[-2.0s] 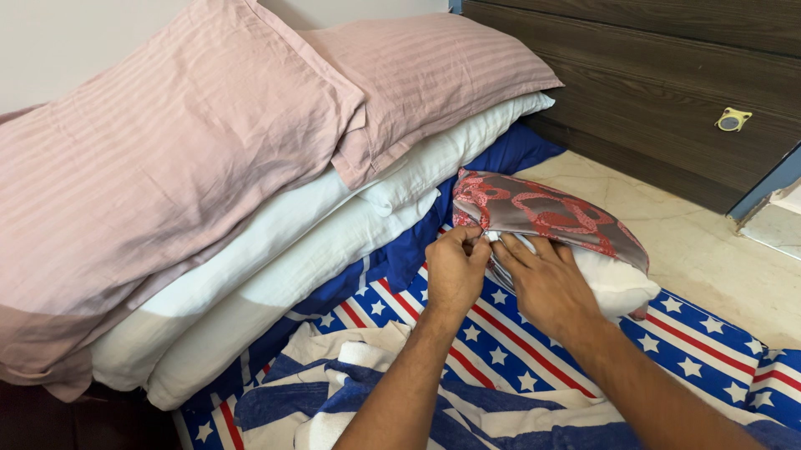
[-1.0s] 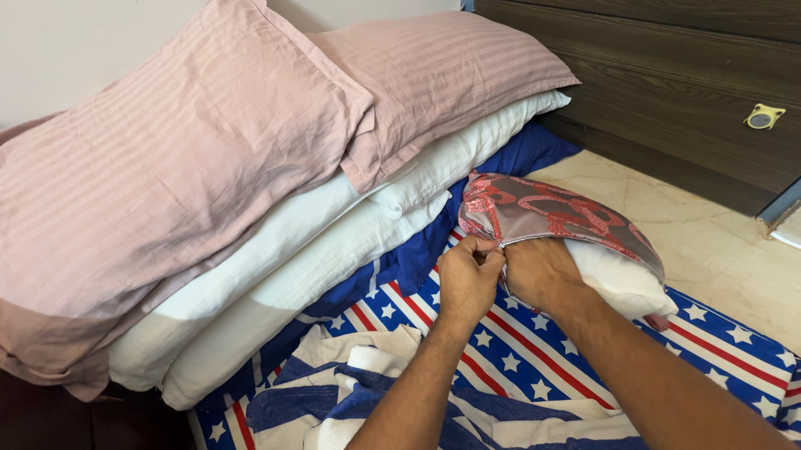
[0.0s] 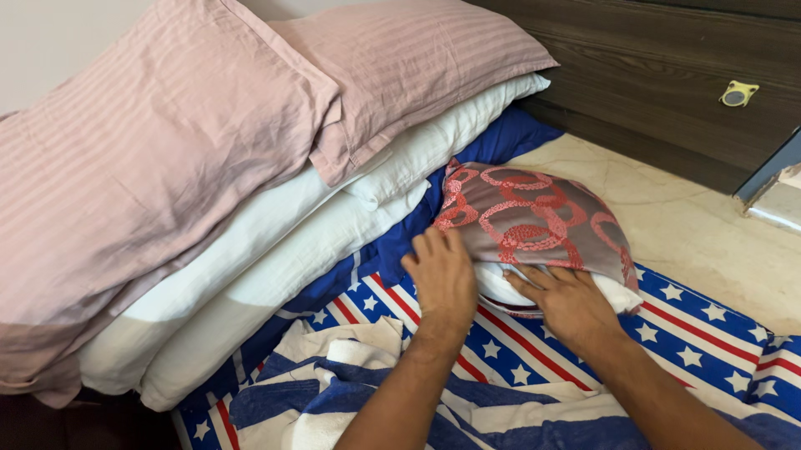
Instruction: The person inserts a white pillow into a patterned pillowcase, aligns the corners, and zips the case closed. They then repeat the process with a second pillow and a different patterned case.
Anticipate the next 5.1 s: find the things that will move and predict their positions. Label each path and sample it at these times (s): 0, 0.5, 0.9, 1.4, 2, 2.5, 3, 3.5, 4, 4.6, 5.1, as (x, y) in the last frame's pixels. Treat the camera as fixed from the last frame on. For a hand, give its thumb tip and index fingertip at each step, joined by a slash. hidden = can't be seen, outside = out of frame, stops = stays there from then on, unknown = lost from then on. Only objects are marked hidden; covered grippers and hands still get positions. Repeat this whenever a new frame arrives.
grey cushion cover with red rings: (536, 225) (532, 228) (530, 226) (533, 227) (507, 224) (508, 228) (509, 231) (506, 248) (503, 252) (508, 249) (512, 257)
small white pillow insert: (507, 283) (525, 295) (529, 298) (553, 293) (470, 293) (474, 291) (478, 292) (473, 316) (475, 323) (507, 314) (493, 329)
left hand: (456, 258)/(450, 240) (508, 272)/(503, 263) (504, 270)/(488, 272) (507, 272)/(492, 269) (562, 302)/(550, 272) (551, 282)/(543, 275) (562, 276)/(558, 274) (563, 303)/(564, 296) (562, 315)/(567, 344) (458, 330)/(443, 279) (424, 316)/(414, 294)
right hand: (548, 306)/(505, 268) (545, 298)/(520, 272) (557, 300)/(549, 281) (615, 257)/(621, 251) (575, 258)/(576, 239) (578, 263)/(576, 242) (574, 260)/(566, 246) (586, 253)/(580, 255) (563, 267)/(555, 270) (573, 262)/(576, 256) (574, 268)/(609, 238)

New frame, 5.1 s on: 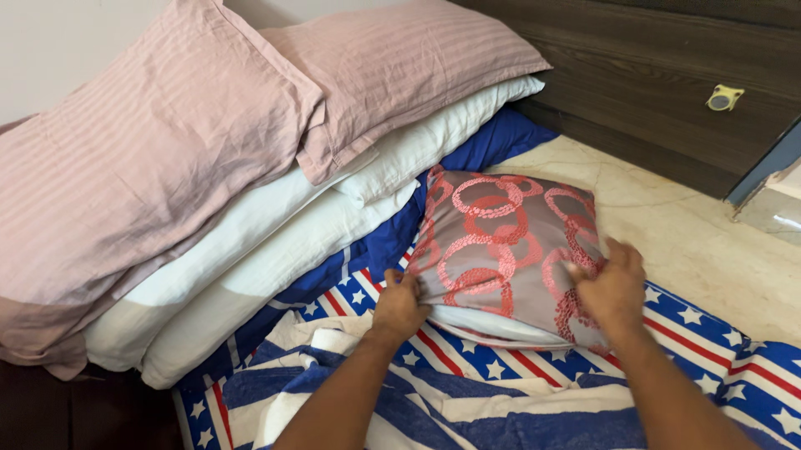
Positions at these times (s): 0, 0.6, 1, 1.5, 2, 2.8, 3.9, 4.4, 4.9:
grey cushion cover with red rings: (511, 255) (518, 247) (539, 238) (532, 233) (529, 236) (530, 235) (517, 234) (523, 233) (518, 238)
small white pillow insert: (491, 325) (478, 316) (567, 290) (560, 280) (562, 285) (566, 286) (558, 291) (554, 290) (550, 300)
left hand: (425, 311)/(416, 289) (428, 285)/(420, 284) (451, 250)/(438, 253) (455, 243)/(442, 250) (455, 245)/(438, 250) (461, 268)/(472, 262) (440, 255)/(445, 245) (456, 257)/(459, 253) (452, 271)/(453, 267)
right hand: (572, 267)/(607, 238) (490, 329)/(489, 277) (477, 298)/(486, 289) (475, 275)/(483, 275) (477, 280)/(482, 281) (484, 275)/(482, 275) (472, 273)/(475, 261) (474, 270)/(478, 267) (469, 280)/(470, 275)

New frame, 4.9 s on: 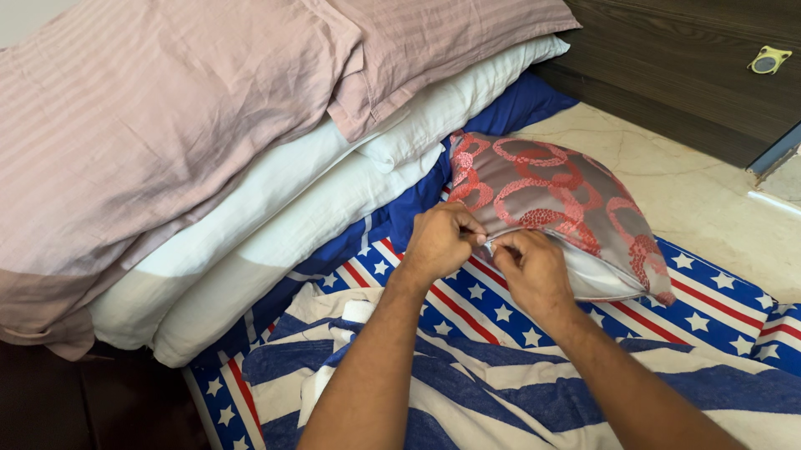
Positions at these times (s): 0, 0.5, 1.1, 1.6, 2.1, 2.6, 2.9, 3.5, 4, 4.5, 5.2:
small white pillow insert: (588, 273) (591, 278) (592, 278) (597, 278) (618, 261) (617, 261) (621, 264) (624, 272) (625, 273) (537, 246) (604, 264)
left hand: (479, 239)/(480, 234) (475, 243)/(478, 242) (472, 236)/(478, 235) (470, 237)/(477, 233) (496, 223)/(498, 217) (482, 220)/(487, 214) (475, 218)/(481, 212) (512, 231)/(514, 225) (514, 241)/(514, 240) (488, 234)/(495, 222) (502, 233)/(496, 234)
right hand: (497, 249)/(497, 244) (500, 249)/(501, 246) (503, 249)/(505, 251) (509, 251)/(512, 253) (524, 229)/(521, 232) (525, 233)/(528, 235) (534, 240)/(535, 240) (539, 251)/(538, 250) (540, 249)/(540, 250) (549, 250)/(550, 249) (509, 247)/(515, 238)

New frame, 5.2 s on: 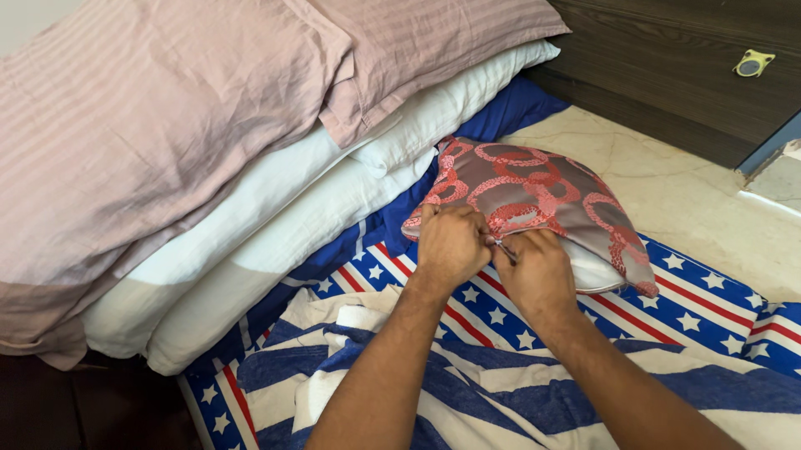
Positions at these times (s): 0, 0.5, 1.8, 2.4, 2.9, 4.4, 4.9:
left hand: (489, 237)/(482, 239) (488, 239)/(481, 239) (476, 229)/(477, 228) (507, 238)/(511, 231) (503, 241)/(507, 238) (504, 245)/(511, 231) (533, 259)/(534, 253)
right hand: (496, 251)/(501, 242) (504, 247)/(504, 244) (532, 254)/(532, 255) (542, 254)/(542, 255) (537, 252)/(538, 254) (573, 260)/(573, 259) (561, 266)/(562, 268)

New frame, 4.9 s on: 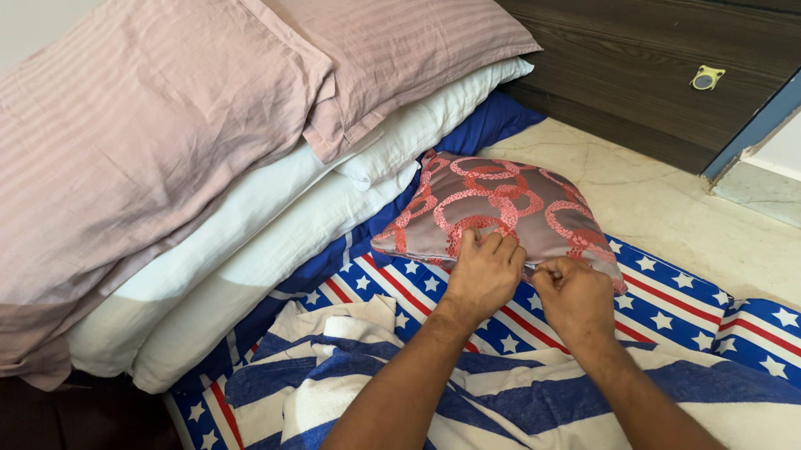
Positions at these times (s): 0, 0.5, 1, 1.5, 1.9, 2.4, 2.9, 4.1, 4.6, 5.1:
grey cushion cover with red rings: (498, 215) (491, 212) (487, 212) (490, 231) (483, 242) (480, 238) (479, 239) (491, 267) (484, 270) (495, 257)
left hand: (513, 265)/(514, 259) (496, 251)/(498, 246) (481, 240)/(481, 235) (493, 283)/(493, 278) (501, 281)/(463, 225) (490, 245)/(462, 211) (413, 213)/(375, 226) (481, 217)/(471, 198) (413, 230)/(391, 218) (513, 288)/(468, 246)
right hand: (540, 270)/(542, 272) (555, 269)/(556, 272) (579, 270)/(580, 268) (556, 253)/(545, 264) (506, 274)/(554, 239) (483, 229)/(499, 200) (513, 196)/(550, 188) (493, 206)/(500, 190) (509, 200)/(520, 178) (518, 246)/(539, 214)

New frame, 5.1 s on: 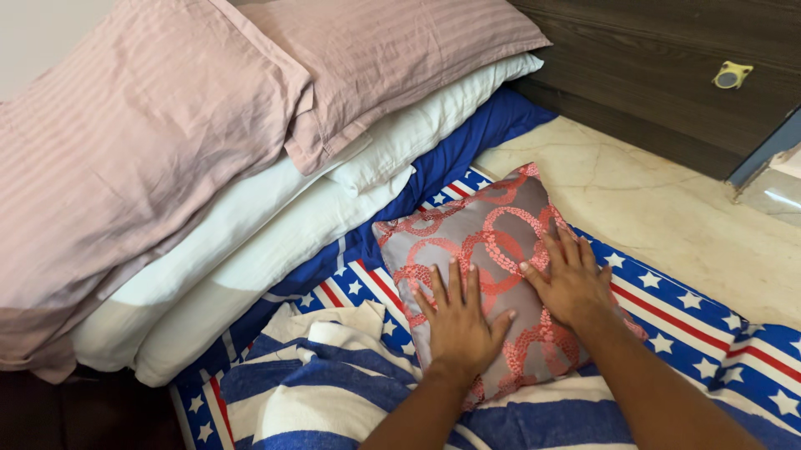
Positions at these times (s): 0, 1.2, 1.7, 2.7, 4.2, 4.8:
grey cushion cover with red rings: (498, 278) (538, 211) (528, 280) (508, 276) (557, 266) (565, 16)
left hand: (514, 313)/(468, 267) (361, 232)/(428, 218) (464, 272)/(430, 253) (483, 282)/(464, 254) (506, 287)/(464, 218) (421, 106)/outside
right hand: (523, 266)/(546, 232) (585, 273)/(562, 250) (530, 345)/(525, 303) (498, 238)/(524, 206) (619, 279)/(644, 227) (715, 84)/outside

